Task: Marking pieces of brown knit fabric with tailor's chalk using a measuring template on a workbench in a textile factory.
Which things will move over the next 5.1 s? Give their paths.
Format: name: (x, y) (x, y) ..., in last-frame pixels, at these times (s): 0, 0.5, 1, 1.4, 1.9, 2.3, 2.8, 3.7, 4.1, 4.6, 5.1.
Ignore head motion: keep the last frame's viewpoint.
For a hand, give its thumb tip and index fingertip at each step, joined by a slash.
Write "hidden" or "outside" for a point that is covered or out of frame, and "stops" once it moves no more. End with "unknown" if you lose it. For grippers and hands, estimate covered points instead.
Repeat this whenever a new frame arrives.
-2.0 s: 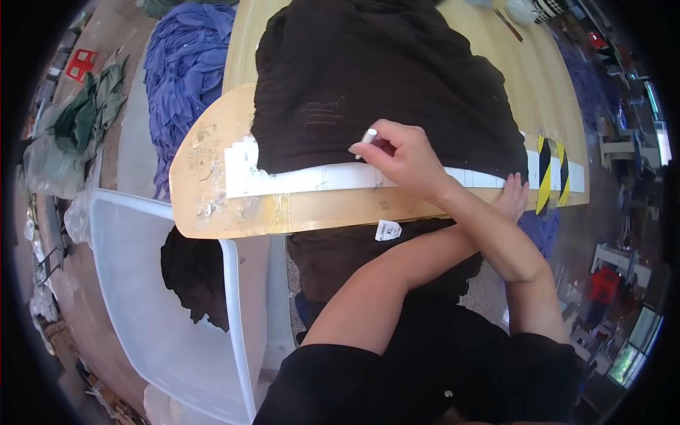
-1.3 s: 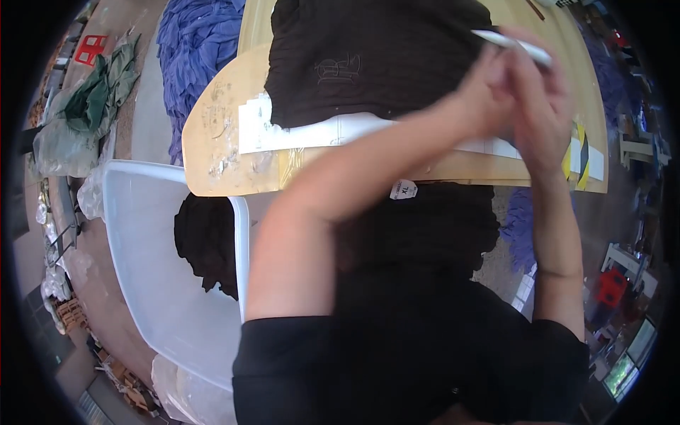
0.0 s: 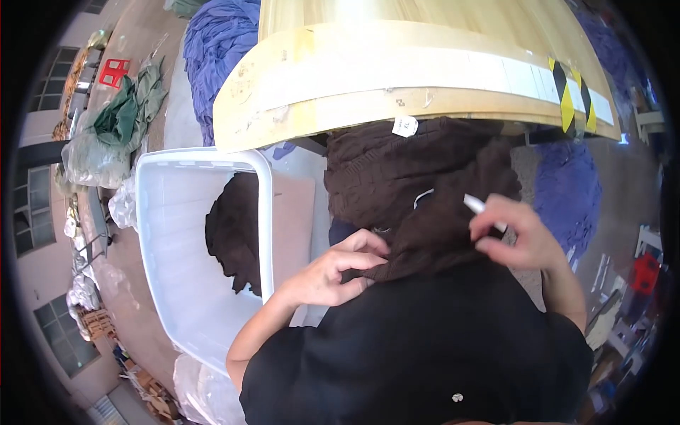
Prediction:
white chalk marking pencil: (478, 207) (507, 164) (523, 159) (558, 124) (609, 57) (498, 72) (573, 99) (353, 71) (397, 80) (438, 93) (400, 75)
brown knit garment: (441, 228) (438, 221) (465, 212) (478, 177) (437, 167) (448, 156) (454, 145) (389, 168) (384, 192) (421, 176) (397, 176)
left hand: (364, 280)/(382, 268) (381, 200)/(404, 218) (464, 166)/(475, 155) (521, 102)/(547, 90) (352, 77)/(369, 68) (358, 39)/(380, 15) (166, 80)/(176, 47) (282, 135)/(294, 100) (343, 160)/(349, 138) (387, 147)/(405, 141) (381, 127)/(391, 114)
right hand: (484, 245)/(474, 231) (506, 204)/(503, 191) (519, 198)/(517, 182) (531, 145)/(524, 162) (598, 82)/(590, 51) (481, 112)/(461, 80) (560, 150)/(549, 104) (347, 130)/(319, 101) (397, 137)/(400, 121) (420, 132)/(407, 109) (410, 133)/(419, 116)

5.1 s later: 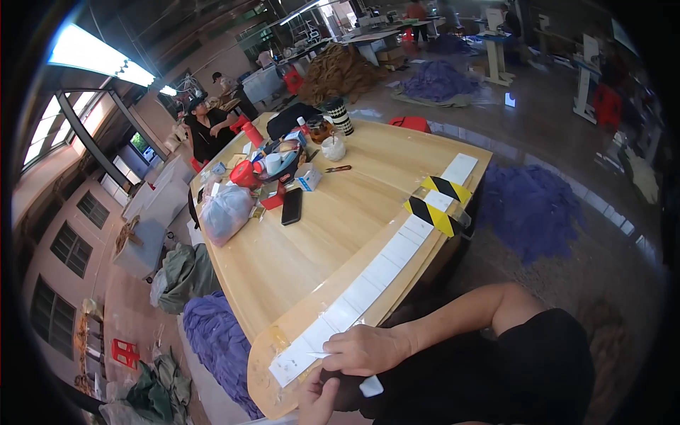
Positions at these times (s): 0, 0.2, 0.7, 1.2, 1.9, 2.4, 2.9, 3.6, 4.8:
white chalk marking pencil: (320, 355) (335, 356) (346, 341) (348, 341) (445, 254) (426, 192) (424, 209) (422, 226) (421, 208)
brown knit garment: (367, 385) (377, 386) (371, 379) (383, 370) (388, 366) (388, 352) (390, 349) (368, 335) (376, 348)
left hand: (333, 377)/(336, 366) (335, 380)/(340, 374) (336, 386)/(332, 373) (319, 367)/(319, 358) (245, 411)/(250, 406) (296, 371)/(295, 373) (289, 366)/(289, 367) (417, 261)/(408, 245) (444, 253)/(424, 234)
right hand: (345, 372)/(339, 366) (362, 378)/(354, 370) (347, 359)/(344, 357) (342, 365)/(344, 357) (452, 263)/(451, 257) (426, 193)/(424, 192) (418, 214)/(420, 214) (419, 236)/(417, 227) (421, 212)/(417, 209)

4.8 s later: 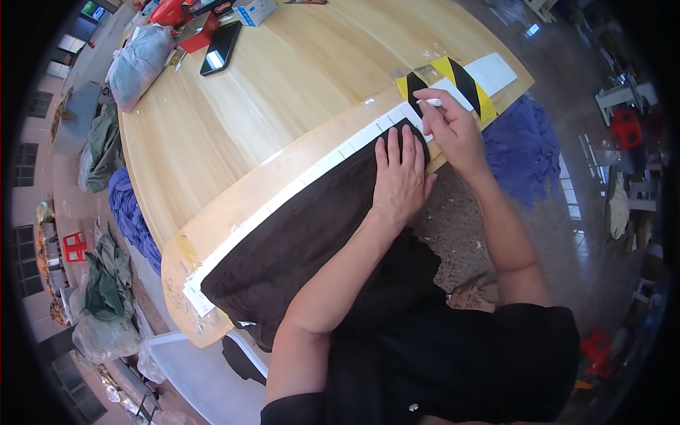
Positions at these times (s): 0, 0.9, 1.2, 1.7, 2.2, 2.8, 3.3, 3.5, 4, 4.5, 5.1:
white chalk marking pencil: (430, 102) (414, 122) (380, 135) (329, 169) (288, 199) (252, 228) (222, 255) (215, 251) (254, 296) hidden (164, 194)
brown knit garment: (308, 239) (308, 239) (308, 239) (308, 239) (308, 239) (308, 239) (308, 239) (308, 239) (318, 247) (268, 79) (302, 179)
left hand: (433, 177)/(415, 138) (436, 177)/(422, 139) (432, 176)/(422, 143) (438, 174)/(423, 136) (442, 171)/(426, 134) (446, 163)/(429, 129) (449, 159)/(433, 125) (450, 157)/(437, 127) (161, 252)/(153, 241) (277, 309)/(279, 295) (270, 289)/(269, 279)
right hand: (428, 109)/(422, 101) (412, 128)/(410, 125) (376, 144)/(382, 138) (328, 178)/(328, 173) (287, 206)/(284, 198) (254, 237)/(252, 232) (224, 260)/(223, 257) (216, 251)/(218, 247) (292, 311)/(272, 315) unknown

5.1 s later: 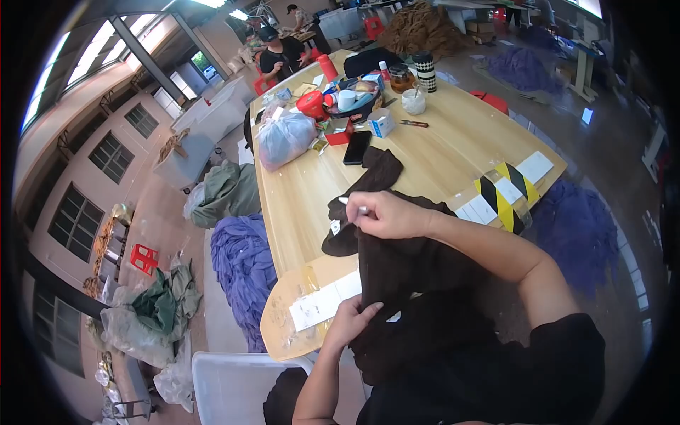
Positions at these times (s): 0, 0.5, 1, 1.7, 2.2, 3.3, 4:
white chalk marking pencil: (353, 205) (369, 205) (404, 174) (456, 180) (466, 202) (465, 208) (483, 198)
brown knit garment: (409, 250) (414, 258) (405, 216) (358, 214) (370, 222) (362, 231) (365, 234)
left hand: (380, 304)/(379, 301) (397, 295)/(396, 295) (358, 195)/(360, 191) (277, 271)/(278, 272) (293, 297)/(292, 294) (293, 299)/(293, 298) (306, 308)/(305, 303)
right hand: (360, 223)/(356, 221) (372, 235)/(366, 222) (399, 202)/(396, 185) (471, 197)/(461, 191) (474, 219)/(469, 218) (476, 218)/(470, 217) (495, 207)/(482, 199)

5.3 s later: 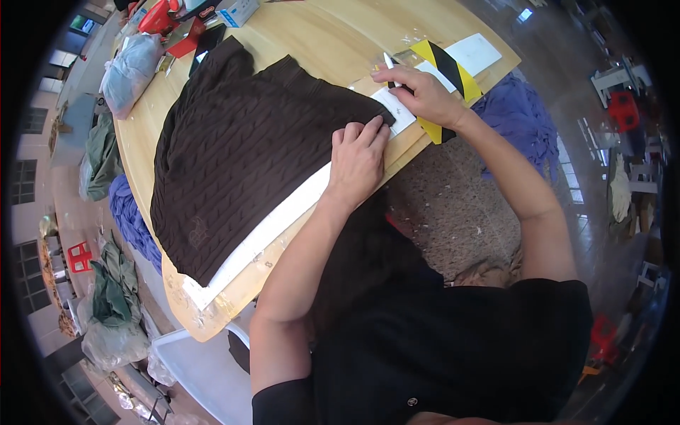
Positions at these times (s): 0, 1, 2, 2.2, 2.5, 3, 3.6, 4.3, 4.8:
white chalk marking pencil: (390, 66) (382, 67) (359, 130) (356, 136) (316, 163) (274, 196) (242, 224) (202, 257) (337, 212)
brown knit garment: (255, 154) (254, 155) (254, 155) (254, 155) (254, 155) (254, 155) (254, 155) (254, 155) (253, 133)
left hand: (381, 147)/(387, 130) (404, 158)/(405, 128) (409, 163)/(409, 138) (411, 160)/(413, 137) (420, 160)/(418, 130) (423, 147)/(419, 124) (429, 144)/(419, 122) (419, 154)/(412, 125) (202, 170)/(173, 151)
right hand: (396, 89)/(379, 77) (381, 75)/(369, 60) (362, 132)/(361, 128) (357, 140)/(353, 137) (314, 171)/(313, 164) (275, 203)/(273, 198) (242, 233)/(245, 226) (201, 261)/(207, 253) (334, 223)/(316, 213)

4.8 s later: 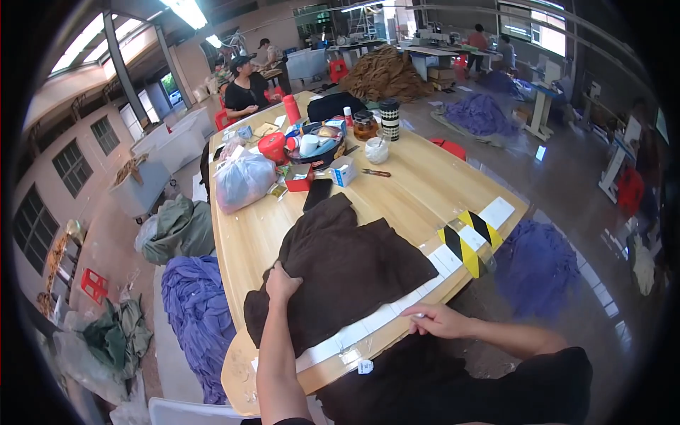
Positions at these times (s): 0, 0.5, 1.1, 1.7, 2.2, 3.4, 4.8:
white chalk marking pencil: (416, 316) (371, 357) (415, 237) (484, 190) (396, 319) (302, 403) hidden
brown knit garment: (340, 271) (175, 410) hidden hidden hidden hidden hidden
brown knit garment: (388, 377) (388, 377) (405, 334) (425, 330) (379, 396) (372, 414) (368, 415)
left hand: (304, 282)/(280, 260) (225, 373)/(220, 349) (375, 386)/(357, 350) (384, 367)/(384, 354) (276, 421)/(275, 383) outside/(312, 416) (307, 412)/(304, 396)
right hand: (414, 323)/(402, 317) (386, 367)/(375, 366) (412, 263)/(403, 244) (460, 225)/(462, 195) (408, 351)/(397, 346) (310, 417)/(303, 415) (327, 403)/(314, 393)

